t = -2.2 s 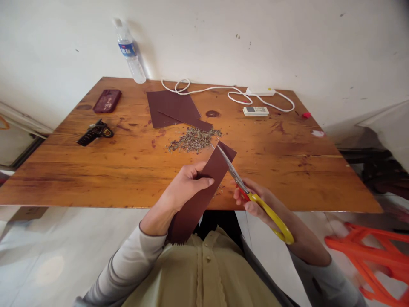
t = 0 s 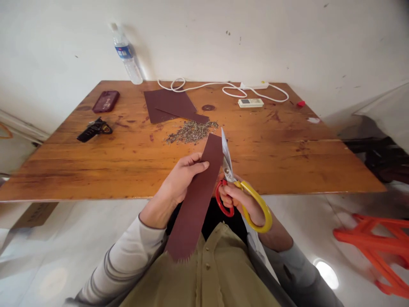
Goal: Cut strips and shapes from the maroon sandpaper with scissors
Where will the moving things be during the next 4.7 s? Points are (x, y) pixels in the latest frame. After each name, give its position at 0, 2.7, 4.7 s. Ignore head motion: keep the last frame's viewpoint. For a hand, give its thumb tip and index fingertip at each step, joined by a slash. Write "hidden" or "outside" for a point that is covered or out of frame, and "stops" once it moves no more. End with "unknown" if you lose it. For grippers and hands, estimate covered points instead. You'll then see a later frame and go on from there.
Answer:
maroon sandpaper strip with serrated end: (199, 196) (248, 232) (210, 207)
scissors with red and yellow handles: (233, 182) (220, 212) (234, 207)
left hand: (216, 165)/(211, 163) (214, 188)/(206, 200) (201, 168)/(194, 172)
right hand: (222, 183)/(222, 189) (208, 213)/(210, 219) (225, 212)/(220, 209)

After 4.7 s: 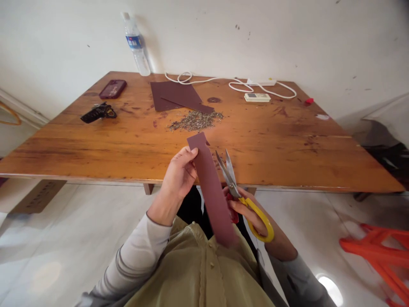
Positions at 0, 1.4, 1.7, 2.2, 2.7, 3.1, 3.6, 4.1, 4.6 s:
maroon sandpaper strip with serrated end: (212, 189) (200, 196) (200, 205) (206, 208) (207, 211) (216, 213) (218, 208) (218, 208) (208, 196)
scissors with red and yellow handles: (236, 194) (233, 190) (233, 190) (230, 188) (229, 187) (228, 188) (227, 187) (228, 189) (226, 175)
left hand: (204, 148)/(196, 153) (214, 158)/(204, 164) (215, 158)/(205, 163) (215, 159)/(204, 164) (213, 158)/(206, 162) (216, 158)/(202, 164) (216, 160)/(200, 167) (216, 159)/(205, 166) (213, 144)/(199, 153)
right hand: (227, 198)/(222, 197) (232, 196)/(218, 192) (230, 191)/(219, 193) (220, 196)/(220, 195) (217, 196)/(219, 194) (215, 192)/(219, 198) (214, 192)/(215, 191) (217, 192)/(219, 190) (212, 182)/(219, 187)

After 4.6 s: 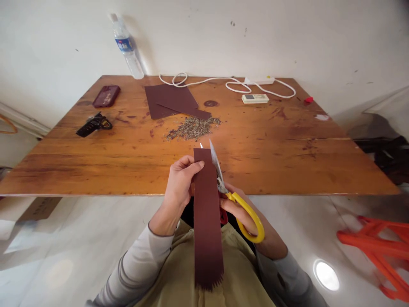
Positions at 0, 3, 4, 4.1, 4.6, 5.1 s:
maroon sandpaper strip with serrated end: (207, 217) (250, 181) (233, 169) (227, 165) (197, 173) (199, 171)
scissors with red and yellow handles: (224, 192) (215, 171) (221, 184) (227, 186) (237, 185) (234, 187)
left hand: (210, 163)/(197, 170) (213, 145)/(196, 153) (202, 138)/(197, 138) (196, 136)/(191, 136) (194, 137)/(184, 140) (199, 137)/(185, 145)
right hand: (210, 200)/(218, 203) (200, 170)/(206, 180) (211, 188)/(210, 189) (217, 189)/(214, 190) (231, 181)/(221, 188) (223, 184)/(217, 188)

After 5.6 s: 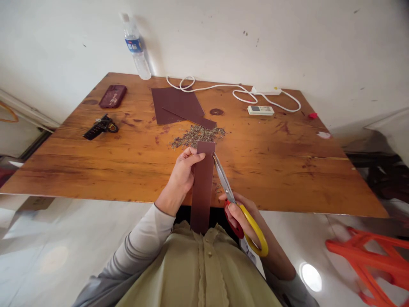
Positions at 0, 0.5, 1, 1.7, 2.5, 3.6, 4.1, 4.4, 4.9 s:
maroon sandpaper strip with serrated end: (203, 188) (205, 189) (204, 189) (204, 188) (197, 176) (200, 183) stops
scissors with red and yellow handles: (235, 205) (232, 205) (231, 205) (233, 203) (239, 204) (238, 194) stops
left hand: (208, 156)/(195, 159) (210, 157)/(194, 161) (209, 158)/(193, 162) (210, 156)/(194, 160) (208, 149)/(198, 154) (217, 153)/(206, 155) stops
right hand: (227, 200)/(219, 201) (224, 202)/(216, 202) (223, 201)/(217, 205) (221, 200)/(220, 205) (227, 211)/(228, 206) (225, 205)/(222, 192) (224, 205)/(225, 197) (222, 202)/(219, 192) (229, 197)/(219, 194)

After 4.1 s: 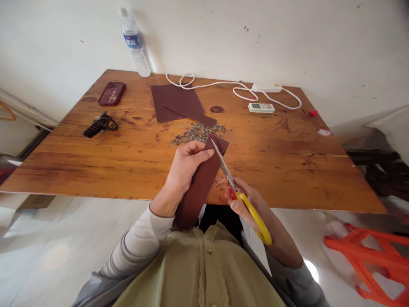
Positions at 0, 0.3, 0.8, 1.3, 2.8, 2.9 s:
maroon sandpaper strip with serrated end: (201, 181) (202, 181) (202, 180) (200, 183) (201, 190) (200, 194)
scissors with red and yellow handles: (237, 191) (237, 191) (237, 190) (236, 190) (230, 184) (230, 184)
right hand: (225, 202)/(226, 194) (223, 199)/(220, 189) (231, 194)/(221, 191) (235, 196)/(221, 193) (231, 183)/(220, 187) (223, 185)/(217, 185)

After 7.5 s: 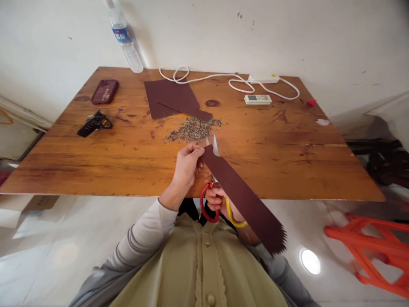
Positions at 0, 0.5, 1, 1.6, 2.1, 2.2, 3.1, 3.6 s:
maroon sandpaper strip with serrated end: (242, 198) (252, 191) (266, 183) (270, 189) (254, 176) (256, 173) (234, 159) (233, 159)
scissors with red and yellow handles: hidden (218, 182) (219, 189) (219, 199) (224, 210) (225, 209) (226, 206) (233, 207)
left hand: (205, 150)/(200, 156) (205, 154)/(200, 161) (212, 163)/(204, 170) (214, 179)/(205, 181) (210, 173)/(203, 176) (208, 172)/(202, 175) (209, 189)/(199, 191) (220, 207)/(211, 207)

